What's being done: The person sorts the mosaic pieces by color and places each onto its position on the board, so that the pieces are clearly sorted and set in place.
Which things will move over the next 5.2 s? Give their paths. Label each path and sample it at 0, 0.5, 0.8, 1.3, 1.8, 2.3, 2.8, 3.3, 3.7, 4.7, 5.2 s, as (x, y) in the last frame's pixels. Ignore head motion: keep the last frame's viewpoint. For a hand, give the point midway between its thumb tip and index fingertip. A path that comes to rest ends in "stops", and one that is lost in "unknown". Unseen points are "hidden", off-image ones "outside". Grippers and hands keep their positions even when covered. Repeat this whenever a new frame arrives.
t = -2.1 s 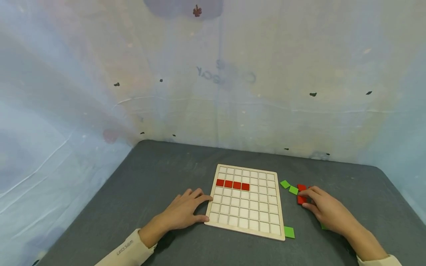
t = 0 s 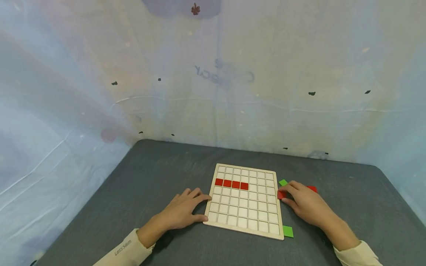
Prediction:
red square mosaic tile: (282, 195) (275, 194) (272, 192) (265, 192) (264, 189) (260, 187) (254, 186) stops
right hand: (278, 197) (271, 196) (269, 195) (261, 195) (260, 191) (256, 189) (251, 189) stops

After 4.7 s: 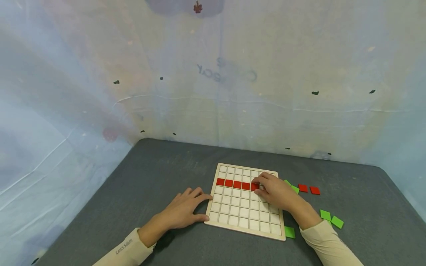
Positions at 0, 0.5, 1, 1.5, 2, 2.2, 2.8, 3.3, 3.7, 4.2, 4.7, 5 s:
right hand: (251, 189) (251, 190) (251, 190) (262, 187) (294, 188) (306, 191) (311, 195) (313, 197) (313, 197) (312, 198) (313, 194) (316, 194)

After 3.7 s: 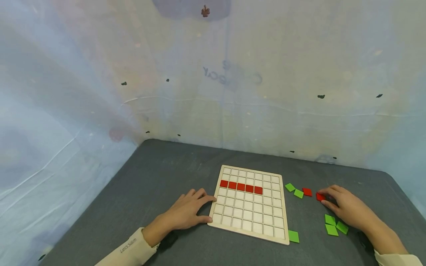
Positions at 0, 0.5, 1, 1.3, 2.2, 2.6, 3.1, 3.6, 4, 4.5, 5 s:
red square mosaic tile: (321, 197) (320, 198) (320, 195) (324, 195) (326, 196) (320, 196) (315, 199) (310, 201) (304, 201) (296, 200) (294, 199)
right hand: (318, 201) (317, 202) (317, 198) (321, 198) (323, 198) (316, 199) (312, 202) (307, 203) (300, 203) (293, 202) (290, 201)

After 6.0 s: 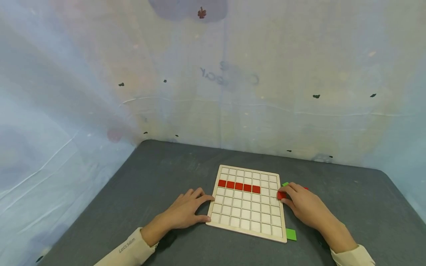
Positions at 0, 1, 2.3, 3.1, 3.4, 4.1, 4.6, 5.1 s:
red square mosaic tile: (282, 196) (276, 195) (266, 190) stops
right hand: (278, 199) (273, 197) (263, 192) stops

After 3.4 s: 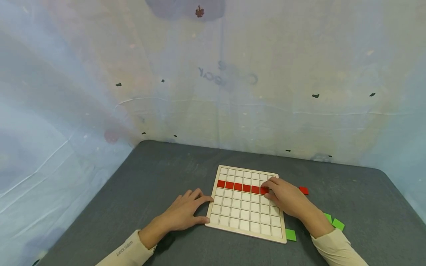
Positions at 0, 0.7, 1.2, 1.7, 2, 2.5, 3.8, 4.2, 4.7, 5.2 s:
right hand: (261, 194) (261, 193) (261, 193) (261, 194) (265, 193) (280, 194) (301, 195) (301, 195) (301, 197) (305, 198)

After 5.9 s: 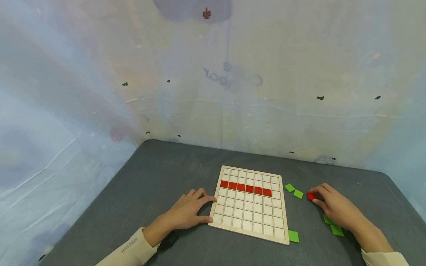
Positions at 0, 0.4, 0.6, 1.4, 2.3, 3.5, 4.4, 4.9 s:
red square mosaic tile: (311, 197) (312, 196) (313, 198) (315, 201) (313, 198) (296, 198) (287, 196) (286, 195)
right hand: (308, 199) (309, 199) (310, 201) (312, 205) (310, 201) (293, 200) (284, 198) (283, 198)

